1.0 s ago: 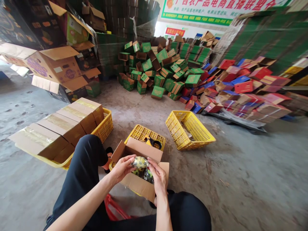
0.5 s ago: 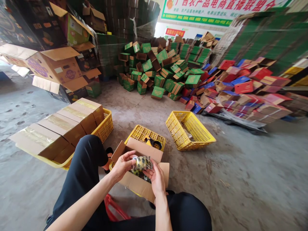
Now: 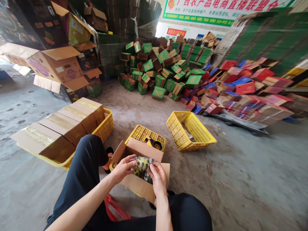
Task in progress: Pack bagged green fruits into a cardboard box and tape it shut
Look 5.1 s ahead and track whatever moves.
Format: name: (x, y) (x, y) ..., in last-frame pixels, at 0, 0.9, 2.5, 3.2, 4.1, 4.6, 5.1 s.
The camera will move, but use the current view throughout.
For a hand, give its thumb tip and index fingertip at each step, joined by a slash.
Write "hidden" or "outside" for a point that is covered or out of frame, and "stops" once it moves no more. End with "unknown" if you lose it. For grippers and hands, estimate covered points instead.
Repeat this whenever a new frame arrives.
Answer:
small brown cardboard box: (141, 171) (141, 171) (141, 171) (141, 171) (140, 165) (138, 169) (138, 169)
bagged green fruit: (142, 164) (139, 163) (147, 163) (145, 166) (150, 170) (152, 167) (149, 167)
left hand: (137, 160)/(137, 155) (139, 166)/(133, 147) (131, 155)/(135, 152) (133, 167)/(133, 162) (134, 177)/(132, 175) unknown
right hand: (151, 164)/(152, 164) (145, 167)/(146, 159) (155, 161)/(153, 159) (153, 165)/(152, 166) (137, 156)/(135, 155) (147, 170)/(147, 163) (140, 166)/(139, 162)

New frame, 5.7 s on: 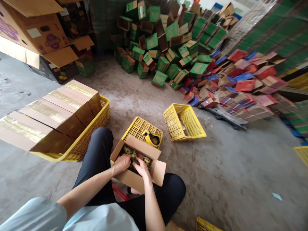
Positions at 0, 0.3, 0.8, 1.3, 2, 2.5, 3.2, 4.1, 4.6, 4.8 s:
bagged green fruit: (147, 161) (147, 162) (144, 162) (146, 160) (138, 163) (139, 163) (140, 165) (136, 161) (147, 161) (146, 160)
left hand: (129, 161)/(131, 160) (129, 162)/(132, 159) (130, 161)/(135, 157) (136, 155)/(140, 153) (135, 154)/(136, 164) (136, 165)/(140, 156) (136, 157)/(134, 165) (135, 153)/(136, 158) (134, 154)/(134, 153) (134, 163)/(137, 155)
right hand: (136, 162)/(136, 157) (140, 162)/(141, 156) (144, 161)/(144, 157) (154, 162)/(151, 159) (147, 164)/(146, 163) (149, 165)/(149, 161) (149, 165)/(147, 164) (142, 166)/(142, 159) (152, 160)/(152, 157) (144, 165)/(142, 162)

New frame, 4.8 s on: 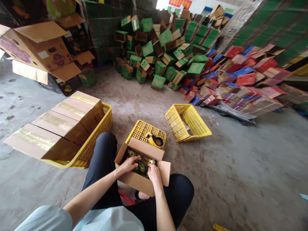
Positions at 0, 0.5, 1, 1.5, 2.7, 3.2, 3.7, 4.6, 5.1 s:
left hand: (138, 166)/(141, 158) (146, 168)/(147, 164) (141, 164)/(146, 159) (137, 167)/(142, 161) unknown
right hand: (149, 167)/(146, 165) (146, 171)/(148, 166) (145, 169)/(147, 163) (149, 168)/(148, 167) (153, 167)/(150, 162) (155, 169)/(150, 163) (154, 167)/(151, 163) (146, 171)/(144, 171) (152, 170)/(148, 165)

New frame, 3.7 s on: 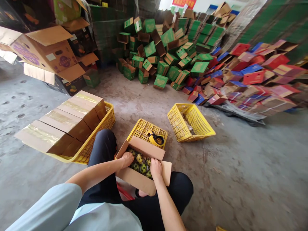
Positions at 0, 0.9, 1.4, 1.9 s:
left hand: (136, 164)/(136, 160) (140, 159)/(141, 160) (142, 170)/(146, 170) (125, 162)/(132, 159)
right hand: (154, 164)/(151, 160) (145, 168)/(144, 168) (152, 168)/(148, 162) (148, 173)/(145, 172)

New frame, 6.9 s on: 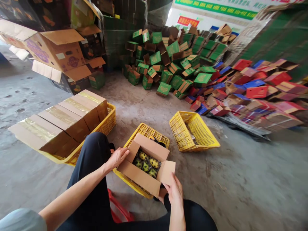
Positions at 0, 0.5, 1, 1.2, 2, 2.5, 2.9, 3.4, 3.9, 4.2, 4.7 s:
small brown cardboard box: (146, 164) (145, 165) (144, 165) (144, 165) (143, 162) (144, 160) (145, 158) stops
left hand: (129, 151)/(130, 153) (126, 156)/(131, 153) (126, 156)/(130, 152) (125, 156)/(130, 152) (127, 151)/(129, 151) (126, 146)/(128, 150) (125, 146)/(128, 150) (128, 153)/(128, 152) (127, 154)/(127, 147) stops
right hand: (171, 171)/(168, 171) (167, 172)/(163, 170) (162, 173)/(160, 172) (161, 175)/(158, 171) (160, 188)/(158, 171) (160, 183)/(159, 172) (161, 179)/(159, 172) (161, 176)/(161, 168) (159, 177)/(163, 167) (161, 168)/(167, 161) (169, 161)/(168, 156)

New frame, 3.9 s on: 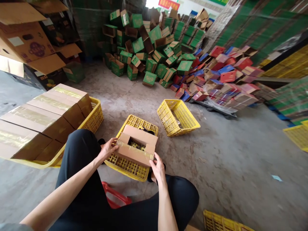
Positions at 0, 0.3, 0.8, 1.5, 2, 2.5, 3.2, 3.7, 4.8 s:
left hand: (118, 145)/(118, 139) (118, 145)/(118, 139) (119, 145)/(119, 138) (118, 145)/(120, 138) (118, 145)/(120, 139) (118, 145)/(121, 139) (118, 145)/(121, 138) (119, 145)/(121, 139) (125, 139)/(124, 137)
right hand: (151, 160)/(154, 152) (152, 152)/(157, 146) (158, 145)/(157, 141) (157, 145)/(156, 144) (155, 147)/(155, 146) (154, 148)/(155, 147) (153, 150)/(154, 148) (153, 151)/(154, 149) (152, 152)/(153, 150)

